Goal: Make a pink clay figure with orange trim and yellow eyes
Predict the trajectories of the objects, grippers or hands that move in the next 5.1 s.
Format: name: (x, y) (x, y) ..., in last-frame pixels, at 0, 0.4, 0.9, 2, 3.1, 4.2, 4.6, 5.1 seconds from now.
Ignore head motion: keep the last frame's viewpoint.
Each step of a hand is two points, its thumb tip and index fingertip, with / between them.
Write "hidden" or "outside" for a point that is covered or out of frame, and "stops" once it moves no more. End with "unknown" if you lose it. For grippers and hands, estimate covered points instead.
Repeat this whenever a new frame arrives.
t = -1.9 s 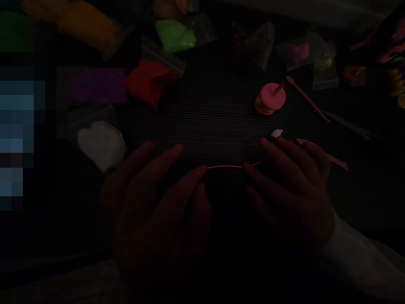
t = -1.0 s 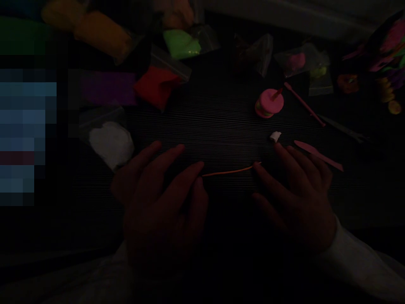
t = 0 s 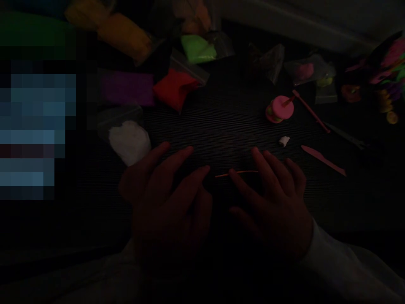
thin orange clay strand: (244, 171) (243, 170) (242, 167) (243, 166) (239, 165) (238, 165) (242, 165) (242, 162)
right hand: (231, 206)/(230, 171) (230, 206)/(230, 170) (229, 207)/(230, 170) (239, 203)/(241, 166) (227, 210)/(227, 171) (224, 211)/(225, 173) (243, 201)/(243, 166) (239, 200)/(237, 165)

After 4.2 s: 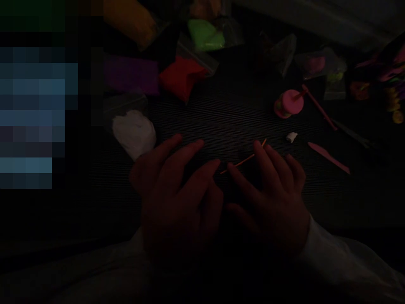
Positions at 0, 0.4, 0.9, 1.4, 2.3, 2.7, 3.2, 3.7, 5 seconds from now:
right hand: (230, 205)/(231, 168) (249, 197)/(250, 161) (244, 195)/(244, 160) (258, 192)/(259, 159) (261, 183)/(262, 151) (256, 188)/(256, 156) (254, 187)/(254, 155) (252, 194)/(251, 161) (246, 198)/(245, 164)

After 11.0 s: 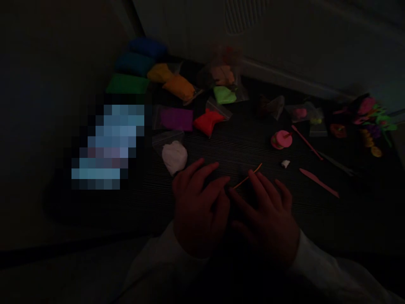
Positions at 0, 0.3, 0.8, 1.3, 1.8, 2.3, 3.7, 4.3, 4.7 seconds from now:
thin orange clay strand: (246, 179) (243, 175) (243, 174) (238, 172) (242, 174) (243, 177) (236, 181) (276, 170) (301, 131)
left hand: (221, 190)/(228, 179) (221, 190)/(228, 178) (221, 191)/(229, 179) (221, 191)/(229, 179) (220, 191)/(228, 179) (220, 190)/(228, 179) (224, 186)/(228, 176) (273, 177)/(271, 170) (294, 135)/(285, 132)
right hand: (232, 223)/(229, 191) (230, 221)/(227, 188) (231, 215)/(230, 182) (232, 213)/(231, 181) (232, 214)/(231, 183) (234, 217)/(233, 185) (248, 176)/(244, 172) (287, 175)/(278, 170) (317, 132)/(308, 126)

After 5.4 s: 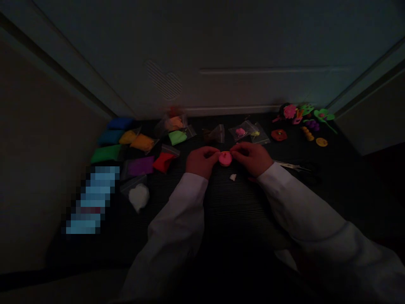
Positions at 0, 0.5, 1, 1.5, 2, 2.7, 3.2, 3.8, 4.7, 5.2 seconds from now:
left hand: (221, 154)/(220, 152) (214, 160)/(216, 156) (213, 162)/(214, 158) (217, 163)/(219, 159) (218, 163)/(220, 159) (223, 164)/(224, 162) (224, 164)/(224, 158) (221, 164)/(224, 159) (220, 163)/(222, 160) (218, 161)/(221, 156)
right hand: (233, 154)/(230, 152) (238, 152)/(234, 149) (242, 154)/(240, 151) (241, 154)/(239, 151) (240, 154)/(236, 150) (238, 159)/(230, 155) (234, 159)/(229, 156) (234, 159)/(229, 158) (233, 162)/(228, 160) (235, 161)/(228, 156)

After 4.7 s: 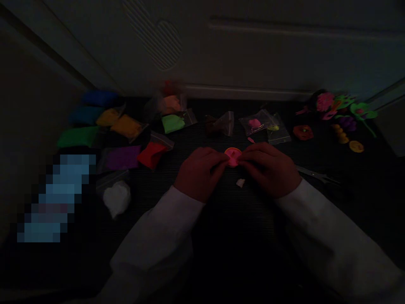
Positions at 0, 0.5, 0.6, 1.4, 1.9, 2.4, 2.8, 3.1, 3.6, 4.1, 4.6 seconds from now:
thin orange clay strand: (232, 149) (233, 148) (233, 148) (233, 148) (232, 149) (256, 158) (264, 167) (259, 159) (252, 159) (235, 147) (236, 149)
round pink layered clay figure: (233, 157) (233, 157) (233, 157) (233, 157) (233, 157) (253, 167) (261, 174) (256, 167) (251, 168) (236, 155) (237, 157)
left hand: (227, 164)/(229, 160) (224, 162)/(228, 155) (222, 159)/(225, 153) (215, 167)/(224, 141) (213, 162)/(218, 139) (215, 158)/(218, 140) (218, 157)/(222, 142) (220, 158)/(227, 143) (235, 175)/(245, 161) (222, 157)/(222, 150) (226, 154)/(226, 153)
right hand: (244, 164)/(237, 161) (247, 164)/(238, 156) (249, 162)/(240, 154) (239, 173)/(239, 138) (235, 169)/(232, 139) (253, 188)/(252, 133) (266, 197)/(259, 136) (259, 189)/(254, 133) (252, 186)/(249, 135) (239, 167)/(238, 137) (241, 169)/(241, 144)

